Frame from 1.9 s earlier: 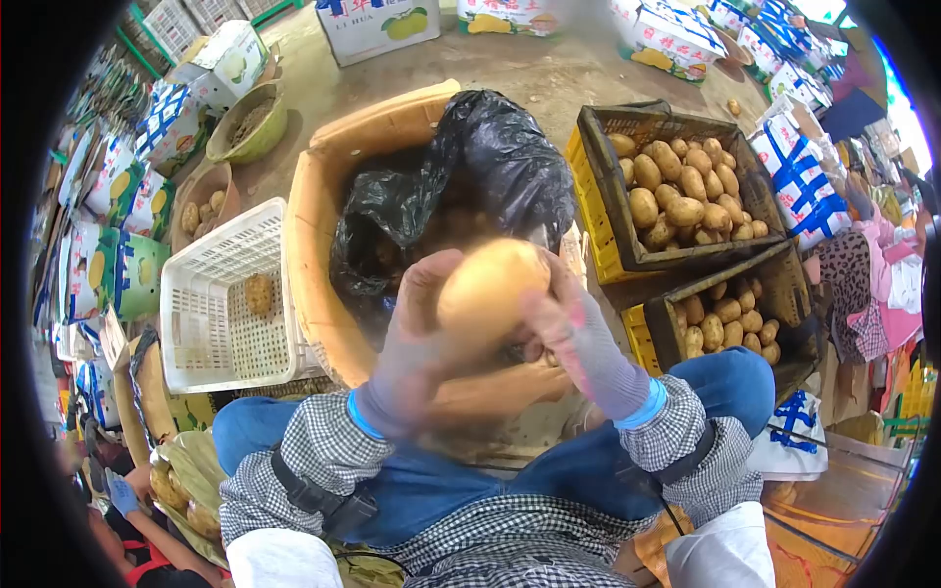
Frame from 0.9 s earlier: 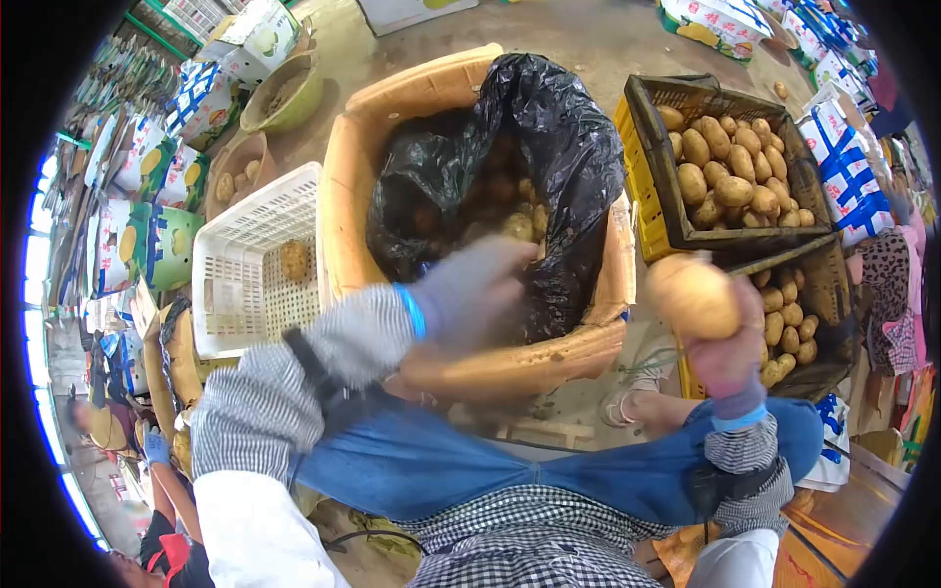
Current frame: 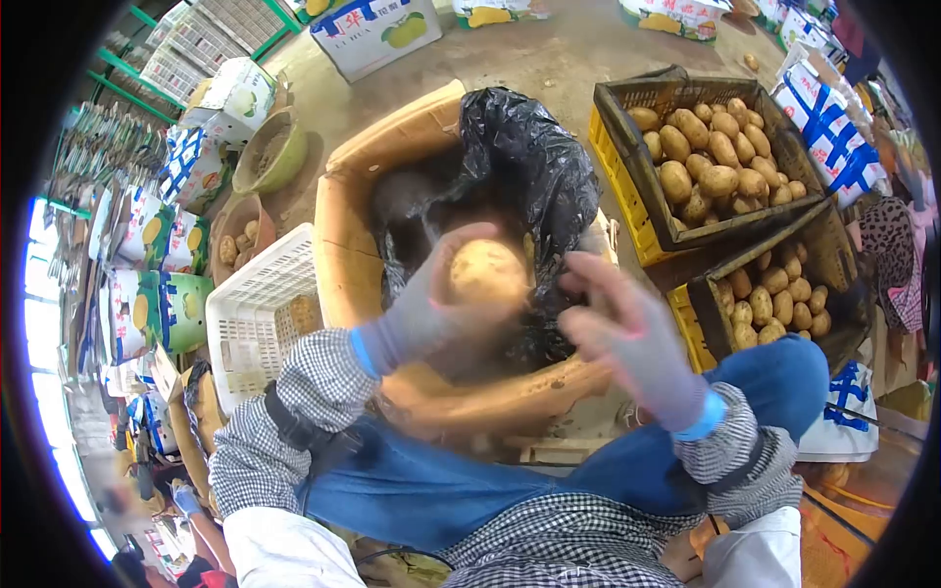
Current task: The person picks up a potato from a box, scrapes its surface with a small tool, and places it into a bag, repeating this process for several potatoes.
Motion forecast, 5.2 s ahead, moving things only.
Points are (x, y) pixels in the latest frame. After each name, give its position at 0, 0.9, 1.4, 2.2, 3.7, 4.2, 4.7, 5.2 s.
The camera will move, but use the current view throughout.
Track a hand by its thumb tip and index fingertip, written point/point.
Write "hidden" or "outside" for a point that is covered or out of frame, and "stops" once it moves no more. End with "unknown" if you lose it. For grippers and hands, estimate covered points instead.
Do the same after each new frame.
yellow potato: (488, 275) (518, 334) (499, 322) (498, 323) (500, 337) (496, 326) (513, 333) (556, 341)
small scraping knife with green cord: hidden hidden hidden (533, 283) (522, 309) (524, 303) (542, 287) (680, 295)
left hand: (506, 316)/(495, 233) (503, 340)/(518, 293) (461, 302)/(507, 296) (465, 297)/(513, 313) (462, 296)/(529, 306) (453, 295)/(516, 290) (513, 353)/(492, 297) (538, 384)/(536, 302)
right hand: (576, 318)/(580, 259) (535, 343)/(538, 294) (567, 278)/(555, 248) (541, 318)/(531, 279) (533, 350)/(524, 311) (527, 338)/(526, 289) (549, 316)/(537, 292) (595, 348)/(549, 287)

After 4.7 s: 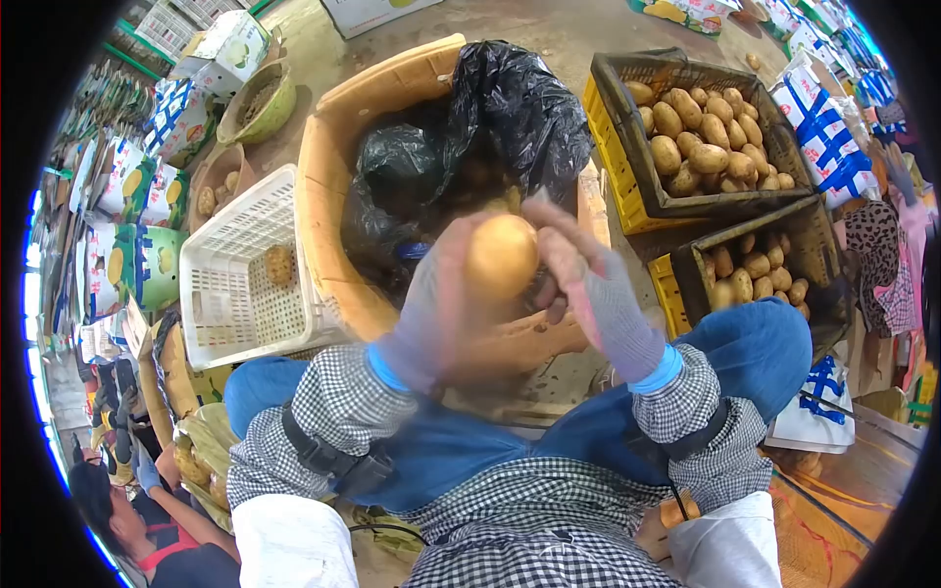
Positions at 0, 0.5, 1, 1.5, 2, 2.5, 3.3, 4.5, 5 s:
yellow potato: (501, 256) (550, 255) (774, 254) hidden hidden hidden hidden hidden hidden
potato with dark spots: hidden hidden hidden hidden hidden (481, 157) (467, 216) (472, 208) (653, 131)
small scraping knife with green cord: (535, 210) (671, 243) (739, 265) (749, 263) (747, 246) (715, 198) (511, 199) (564, 176) hidden
left hand: (500, 276)/(482, 218) (533, 293)/(532, 212) (466, 190)/(462, 190) (521, 210)/(507, 202) (521, 215)/(510, 205) (491, 166)/(497, 150) (417, 189)/(475, 166) (430, 188)/(471, 164) (433, 133)/(443, 135)
right hand: (542, 237)/(528, 218) (592, 266)/(543, 207) (797, 250)/(776, 233) (792, 245)/(765, 220) (768, 232)/(743, 208) (724, 208)/(720, 184) (525, 250)/(514, 193) (566, 181)/(558, 140) (705, 129)/(651, 121)

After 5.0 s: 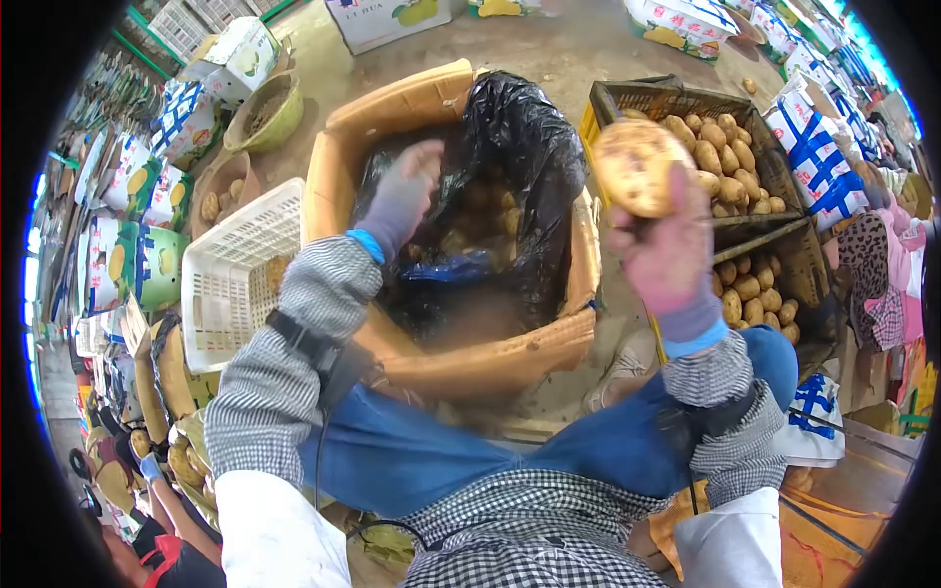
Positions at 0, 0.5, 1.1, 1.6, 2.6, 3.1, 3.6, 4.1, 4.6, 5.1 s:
round yellow potato: hidden hidden hidden (472, 191) (486, 252) (483, 262) (491, 268) (480, 261) (481, 257) (637, 148)
small scraping knife with green cord: hidden hidden hidden (595, 196) (506, 189) (489, 204) (500, 195) (506, 192) (516, 186) hidden
left hand: (440, 160)/(448, 162) (505, 209)/(502, 200) (462, 245)/(460, 240) (459, 176)/(483, 172) (481, 244)/(478, 222) (458, 249)/(467, 231) (459, 250)/(467, 224) (462, 253)/(466, 227) (459, 247)/(470, 212) (462, 209)/(467, 192)

